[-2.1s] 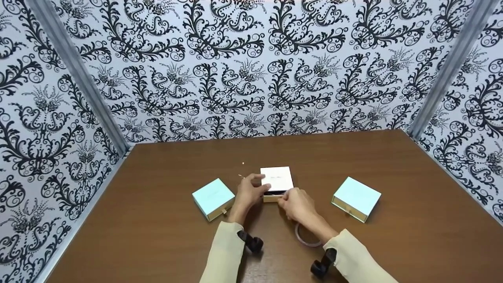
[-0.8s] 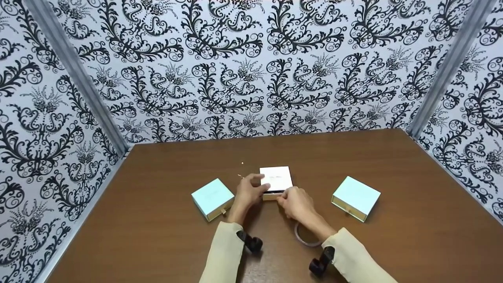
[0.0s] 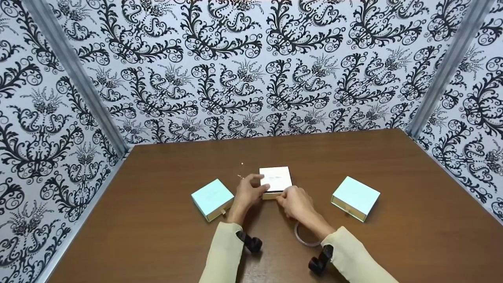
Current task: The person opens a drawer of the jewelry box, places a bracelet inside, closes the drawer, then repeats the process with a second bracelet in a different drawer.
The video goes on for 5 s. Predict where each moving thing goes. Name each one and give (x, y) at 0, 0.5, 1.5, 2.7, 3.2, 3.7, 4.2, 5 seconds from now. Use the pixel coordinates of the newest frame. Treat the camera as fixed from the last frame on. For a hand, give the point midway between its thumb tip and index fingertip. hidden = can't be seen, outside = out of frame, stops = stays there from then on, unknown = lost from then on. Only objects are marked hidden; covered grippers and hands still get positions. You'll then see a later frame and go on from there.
left hand: (268, 183) (268, 183) (268, 183) (268, 182) (268, 176) (283, 182) (314, 198) (350, 213)
right hand: (279, 205) (280, 204) (281, 204) (282, 198) (310, 182) (343, 176) (363, 185) (363, 195)

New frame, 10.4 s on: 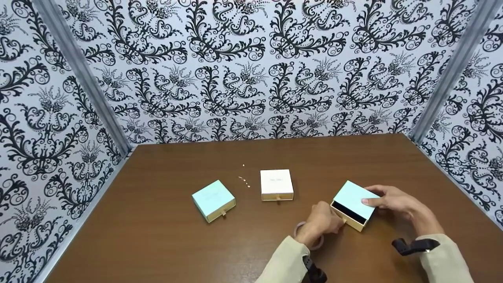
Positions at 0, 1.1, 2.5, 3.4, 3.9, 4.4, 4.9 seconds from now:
left hand: (342, 228) (341, 228) (337, 230) (336, 230) (334, 232) stops

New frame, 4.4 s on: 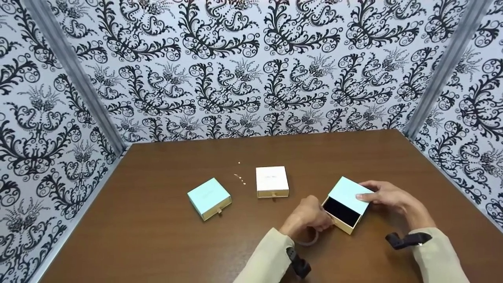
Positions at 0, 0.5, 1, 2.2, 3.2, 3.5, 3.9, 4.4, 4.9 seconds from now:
left hand: (329, 227) (327, 229) (325, 231) (326, 235) (308, 223) (302, 223) (299, 225) stops

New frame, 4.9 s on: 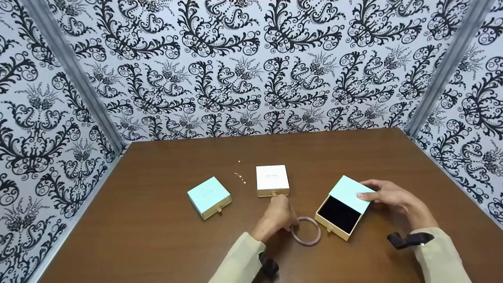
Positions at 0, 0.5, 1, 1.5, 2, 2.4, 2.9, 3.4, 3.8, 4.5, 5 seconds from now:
pale pink bangle bracelet: (306, 230) (306, 224) (311, 223) (317, 220) (322, 216) (328, 215) (332, 215) (334, 215) (335, 214) stops
left hand: (295, 224) (297, 218) (303, 217) (308, 215) (312, 214) (319, 209) (323, 210) (325, 209) (327, 207) (333, 204) (333, 204)

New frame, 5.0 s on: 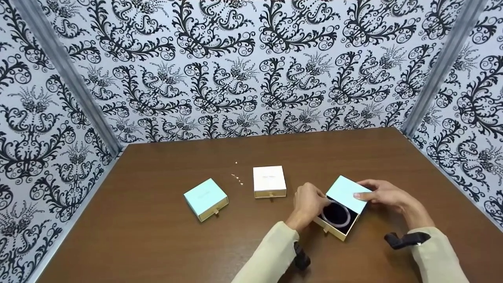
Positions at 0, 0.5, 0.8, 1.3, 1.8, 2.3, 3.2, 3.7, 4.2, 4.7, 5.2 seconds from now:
left hand: (330, 204) (331, 204) (330, 204) (329, 210) (328, 223) (323, 230) (325, 234) (326, 233) (324, 233) (326, 232) (328, 229)

